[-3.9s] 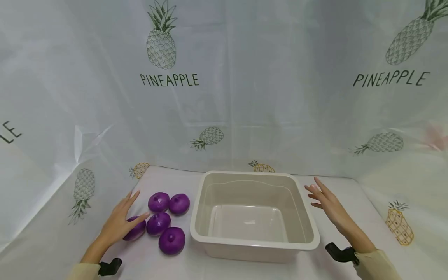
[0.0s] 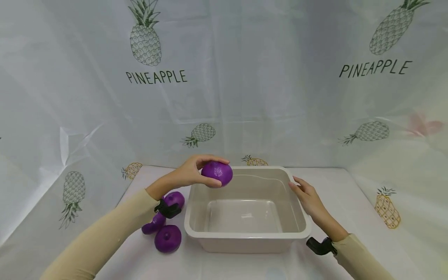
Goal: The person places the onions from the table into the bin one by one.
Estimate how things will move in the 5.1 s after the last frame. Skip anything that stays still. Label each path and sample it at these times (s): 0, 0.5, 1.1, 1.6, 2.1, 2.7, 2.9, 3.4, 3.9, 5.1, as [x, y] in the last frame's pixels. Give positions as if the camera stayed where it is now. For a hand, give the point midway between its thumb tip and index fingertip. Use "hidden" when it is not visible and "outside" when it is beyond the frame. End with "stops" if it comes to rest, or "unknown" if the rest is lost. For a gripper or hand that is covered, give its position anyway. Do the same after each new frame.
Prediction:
purple onion: [217, 173] [248, 185] [266, 206] [273, 224] [273, 227] [268, 228] stops
left hand: [225, 175] [257, 190] [276, 215] [279, 238] [279, 242] [277, 227] [273, 209] [244, 177] [199, 163] [152, 193]

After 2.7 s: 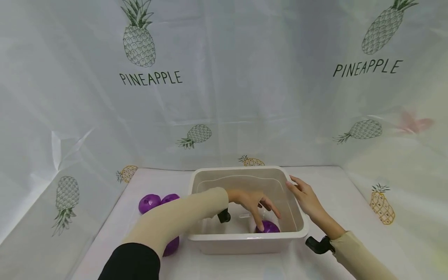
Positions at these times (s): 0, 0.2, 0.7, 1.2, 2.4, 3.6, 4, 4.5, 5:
purple onion: [149, 204] [149, 204] [149, 204] [149, 204] [149, 204] [144, 200] [141, 201] [136, 192] [143, 182]
left hand: [275, 226] [270, 208] [241, 177] [196, 164] [149, 195] [150, 202] [147, 202] [143, 193] [155, 186]

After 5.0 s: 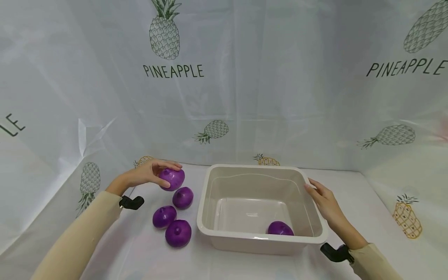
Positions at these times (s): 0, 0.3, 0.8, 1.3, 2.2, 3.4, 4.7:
purple onion: [172, 179] [184, 175] [215, 177] [241, 190] [260, 219] [256, 227] [251, 229]
left hand: [173, 180] [186, 177] [217, 181] [245, 195] [266, 228] [259, 241] [262, 215]

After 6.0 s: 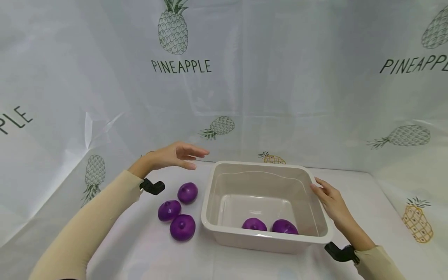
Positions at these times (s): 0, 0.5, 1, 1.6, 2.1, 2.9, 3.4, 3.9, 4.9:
purple onion: [169, 211] [169, 211] [169, 211] [170, 211] [170, 211] [168, 210] [166, 204] [175, 184] [223, 173]
left hand: [200, 162] [176, 177] [170, 192] [167, 208] [168, 211] [166, 210] [164, 205] [174, 186] [224, 176]

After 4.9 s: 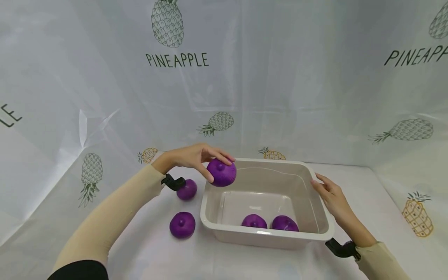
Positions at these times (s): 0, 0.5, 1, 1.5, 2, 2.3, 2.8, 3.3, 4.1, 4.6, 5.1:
purple onion: [222, 172] [240, 186] [241, 204] [239, 214] [232, 218] [235, 219] [237, 219] [233, 219] stops
left hand: [223, 175] [241, 191] [243, 209] [240, 220] [236, 229] [238, 230] [239, 231] [238, 229] [245, 214] [243, 180] [210, 156]

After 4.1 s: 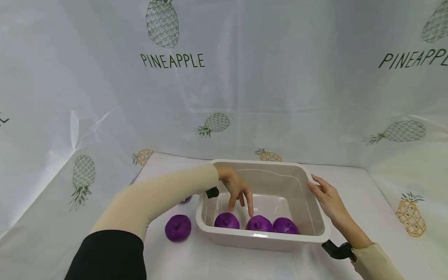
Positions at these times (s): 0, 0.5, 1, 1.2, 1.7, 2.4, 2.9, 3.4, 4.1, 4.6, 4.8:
purple onion: [186, 199] [186, 199] [186, 199] [186, 199] [186, 199] [180, 192] [180, 192] [179, 189] [178, 171] [192, 156] [202, 152]
left hand: [242, 217] [240, 182] [206, 157] [193, 162] [180, 176] [184, 192] [184, 194] [183, 191] [181, 171] [193, 157] [203, 155]

